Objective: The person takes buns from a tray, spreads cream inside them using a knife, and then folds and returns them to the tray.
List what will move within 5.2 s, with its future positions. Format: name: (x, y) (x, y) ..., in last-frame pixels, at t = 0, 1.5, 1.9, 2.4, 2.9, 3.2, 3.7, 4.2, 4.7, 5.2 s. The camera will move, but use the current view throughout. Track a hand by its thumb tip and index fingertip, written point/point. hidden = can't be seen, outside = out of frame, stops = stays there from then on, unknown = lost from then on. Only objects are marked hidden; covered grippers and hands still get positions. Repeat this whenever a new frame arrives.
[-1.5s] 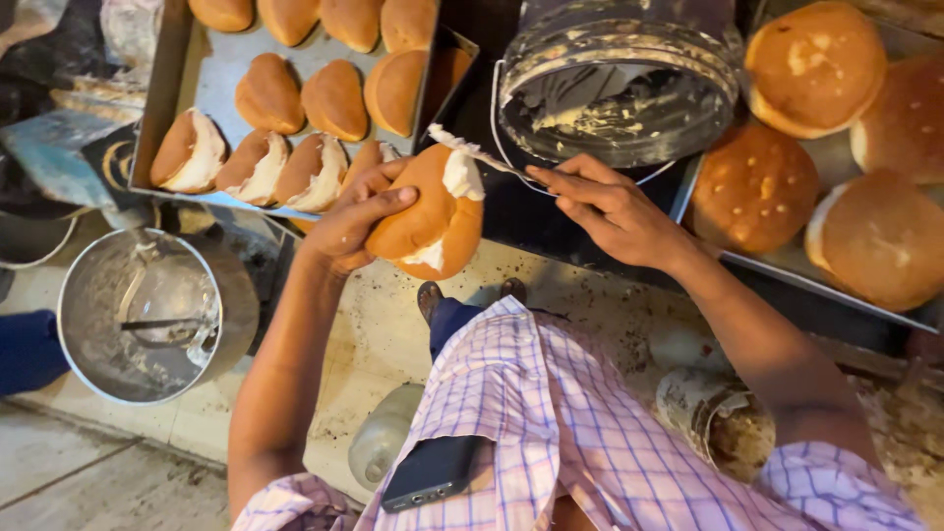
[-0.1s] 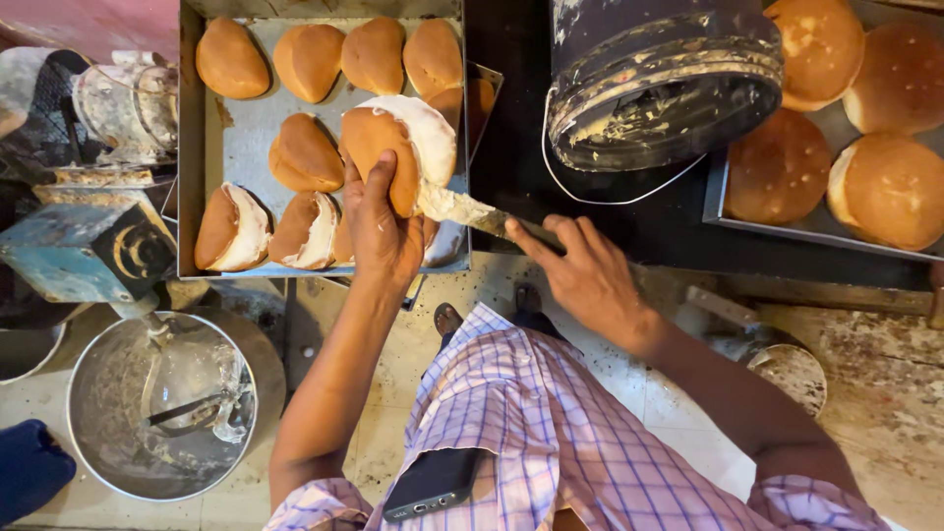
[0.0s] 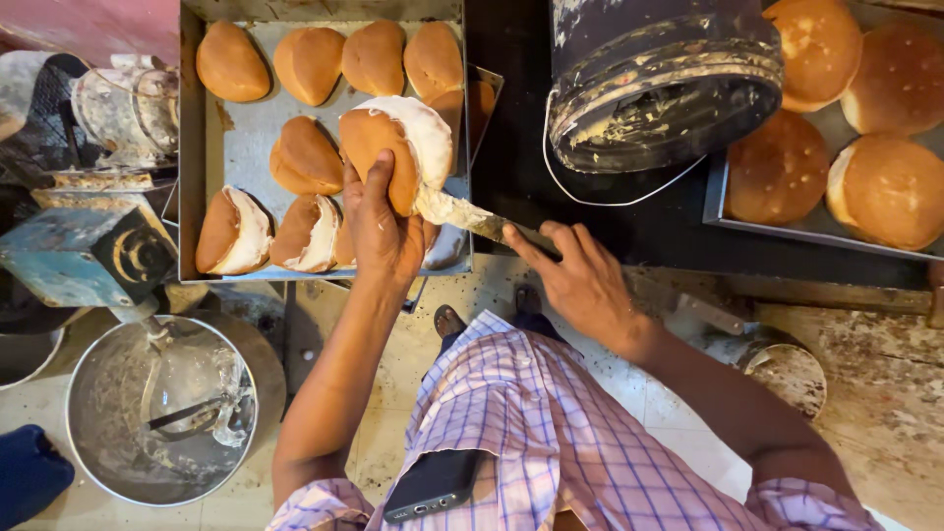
long spreading knife with wooden handle: (537, 242) (672, 232) (630, 230) (538, 188) (489, 224) (484, 240) (513, 229) (567, 242) (646, 250) (672, 187)
folded golden half bun: (395, 153) (483, 212) (483, 239) (433, 244) (352, 223) (319, 200) (224, 140) stops
folded golden half bun: (307, 155) (307, 155) (307, 155) (307, 155) (307, 155) (307, 155) (307, 155) (307, 155) (308, 165) (479, 218)
left hand: (386, 156)/(369, 128) (476, 206)/(476, 174) (482, 238)/(484, 187) (424, 246)/(427, 197) (330, 221)/(332, 188) (286, 185)/(288, 162) (206, 129)/(197, 118) (286, 148)/(282, 104) (307, 166)/(285, 121) (468, 247)/(452, 212)
right hand: (553, 263)/(509, 227) (665, 249)/(655, 215) (617, 244)/(596, 219) (542, 205)/(511, 170) (474, 241)/(432, 221) (463, 260)/(401, 250) (504, 244)/(487, 208) (560, 249)/(557, 215) (637, 262)/(639, 230) (670, 201)/(667, 164)

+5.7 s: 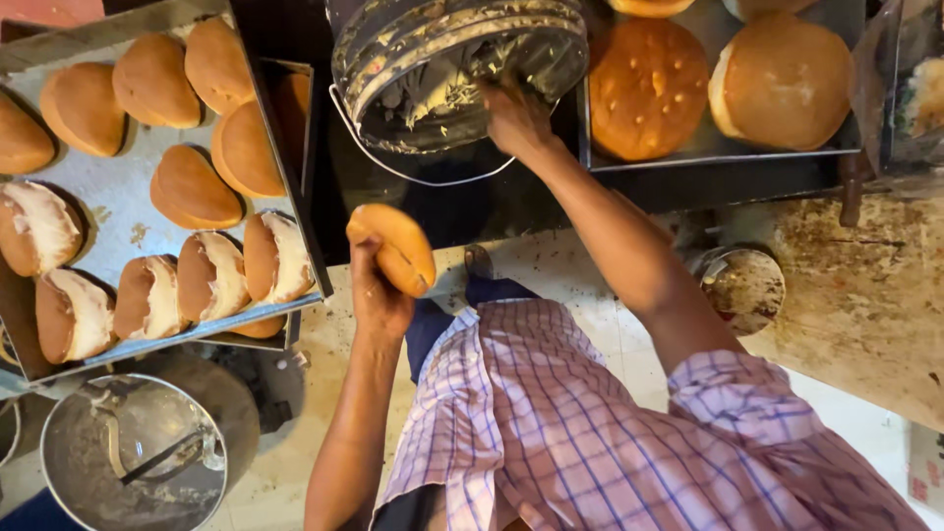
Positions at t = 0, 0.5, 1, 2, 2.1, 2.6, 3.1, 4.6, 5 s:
long spreading knife with wooden handle: (499, 91) (517, 238) (477, 245) (475, 119) (493, 166) (557, 185) (586, 194) (496, 257) (539, 256)
folded golden half bun: (392, 248) (382, 229) (368, 211) (346, 232) (347, 230) (383, 227) (359, 222) stops
left hand: (378, 241)/(375, 220) (368, 225)/(352, 213) (351, 230)/(345, 199) (323, 250)/(320, 221) (323, 246)/(320, 215) (356, 236)/(356, 197) (322, 228)/(330, 198) (342, 239)/(336, 195) (328, 234)/(330, 202)
right hand: (498, 116)/(479, 89) (504, 229)/(480, 209) (479, 257)/(431, 223) (480, 141)/(464, 121) (500, 175)/(484, 159) (490, 207)/(426, 197) (519, 232)/(464, 233) (461, 262)/(411, 228) (497, 261)/(451, 226)

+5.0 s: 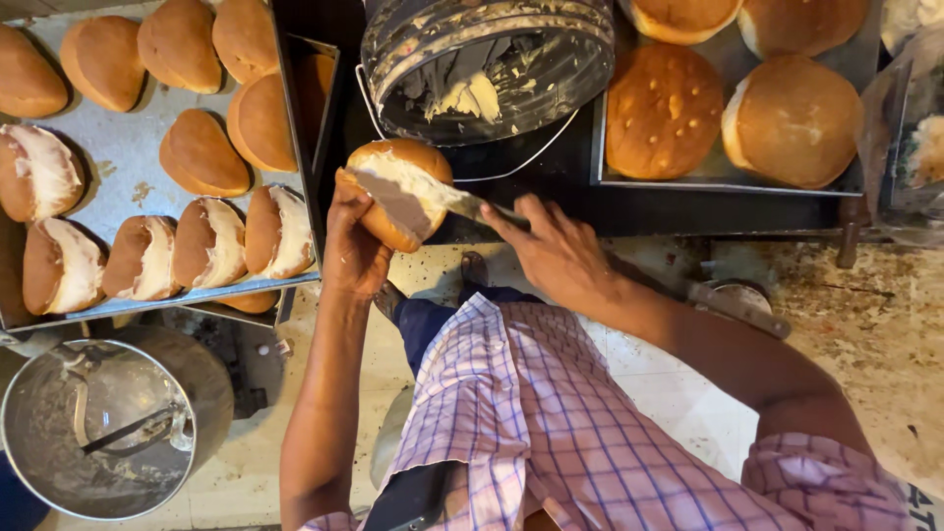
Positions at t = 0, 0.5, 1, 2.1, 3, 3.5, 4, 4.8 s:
long spreading knife with wooden handle: (568, 245) (560, 184) (519, 159) (537, 188) (513, 187) (538, 192) (556, 154) (488, 201)
folded golden half bun: (398, 192) (372, 191) (383, 211) (356, 272) (345, 246) (330, 195) (304, 194) (347, 244)
left hand: (364, 199)/(368, 169) (321, 195)/(350, 162) (341, 215)/(361, 191) (324, 269)/(349, 206) (324, 228)/(337, 189) (318, 205)/(303, 164) (284, 207)/(269, 170) (319, 256)/(316, 183)
right hand: (525, 246)/(486, 205) (552, 201)/(542, 169) (513, 169)/(504, 140) (523, 207)/(488, 187) (497, 206)/(443, 197) (516, 201)/(443, 208) (551, 172)/(538, 133) (490, 217)/(464, 185)

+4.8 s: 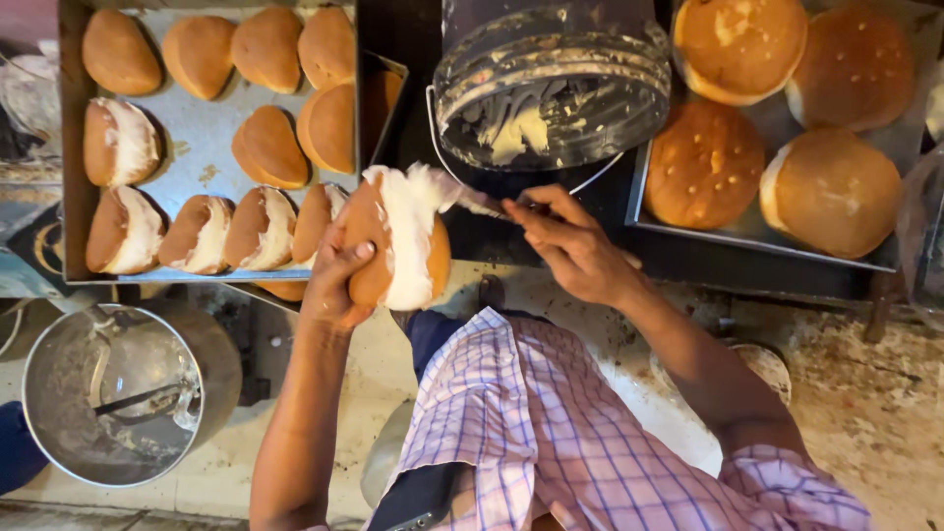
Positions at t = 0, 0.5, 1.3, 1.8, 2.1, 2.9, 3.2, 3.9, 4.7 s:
long spreading knife with wooden handle: (531, 220) (511, 188) (480, 183) (457, 225) (451, 191) (380, 200) (428, 213) (521, 215) (609, 214)
folded golden half bun: (395, 239) (364, 252) (324, 194) (291, 164) (263, 164) (261, 206) (205, 162) (200, 139) (200, 139)
folded golden half bun: (270, 148) (270, 148) (270, 148) (270, 148) (270, 148) (270, 148) (270, 148) (270, 148) (384, 212)
left hand: (371, 246)/(375, 180) (330, 273)/(345, 192) (272, 214)/(277, 156) (239, 186)/(233, 143) (189, 191)/(200, 138) (187, 215)/(194, 164) (152, 172)/(146, 149) (255, 149)/(241, 117) (360, 240)/(358, 190)
right hand: (530, 235)/(512, 202) (514, 200)/(479, 168) (466, 202)/(413, 187) (453, 235)/(396, 217) (449, 213)/(424, 183) (390, 212)/(316, 211) (418, 225)/(369, 213) (515, 236)/(508, 197) (604, 218)/(606, 184)

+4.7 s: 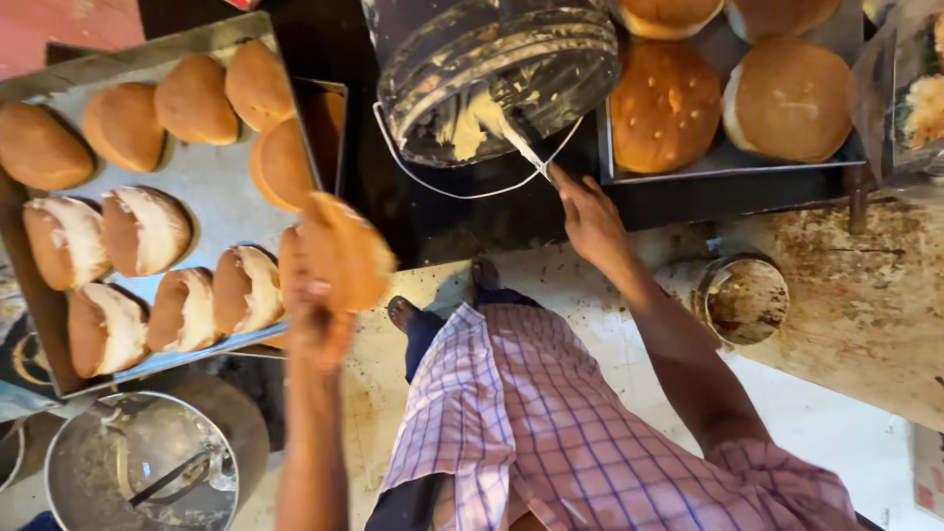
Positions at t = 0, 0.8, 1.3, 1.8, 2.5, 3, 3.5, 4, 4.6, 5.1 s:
long spreading knife with wooden handle: (563, 186) (555, 205) (544, 197) (510, 201) (530, 220) (529, 239) (540, 244) (551, 227) (482, 145) (554, 223)
folded golden half bun: (339, 254) (459, 237) (425, 223) (405, 229) (406, 222) (404, 211) (368, 208) (390, 204) (388, 202) (398, 198)
left hand: (325, 288)/(310, 238) (440, 227)/(429, 211) (408, 231)/(399, 210) (389, 240)/(371, 224) (390, 230)/(379, 216) (389, 226)/(389, 201) (346, 239)/(351, 207) (366, 227)/(360, 202) (361, 232)/(359, 205) (374, 227)/(374, 197)
right hand: (561, 192)/(551, 158) (556, 212)/(542, 174) (528, 193)/(514, 185) (497, 169)/(495, 135) (501, 181)/(496, 152) (493, 238)/(460, 207) (523, 253)/(476, 228) (535, 243)/(476, 228) (470, 150)/(474, 153) (520, 230)/(472, 206)

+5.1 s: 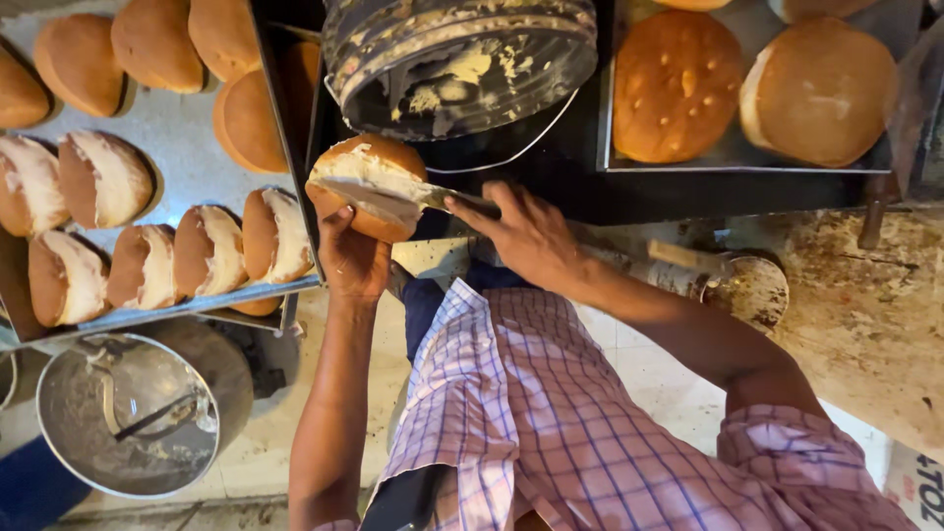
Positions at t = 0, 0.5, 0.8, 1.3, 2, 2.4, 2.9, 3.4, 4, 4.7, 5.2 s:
long spreading knife with wooden handle: (538, 226) (530, 183) (501, 108) (517, 148) (493, 223) (504, 216) (519, 219) (521, 139) (530, 193) (495, 213) (402, 212)
folded golden half bun: (367, 186) (364, 201) (356, 208) (329, 212) (354, 265) (326, 275) (318, 245) (291, 223) (318, 229) (280, 282) (219, 282)
left hand: (343, 212)/(348, 177) (335, 194)/(333, 166) (315, 208)/(331, 181) (285, 223)/(302, 186) (318, 268)/(345, 198) (293, 283)/(322, 204) (292, 238)/(298, 185) (259, 228)/(258, 186) (285, 246)/(277, 185) (237, 301)/(262, 207) (181, 286)/(188, 213)
right hand: (501, 228)/(451, 200) (526, 199)/(510, 159) (493, 114)/(480, 84) (509, 154)/(492, 134) (488, 238)/(450, 211) (506, 231)/(473, 195) (501, 239)/(435, 239) (514, 144)/(501, 103) (521, 198)/(501, 169) (466, 227)/(426, 199) (381, 233)/(320, 219)

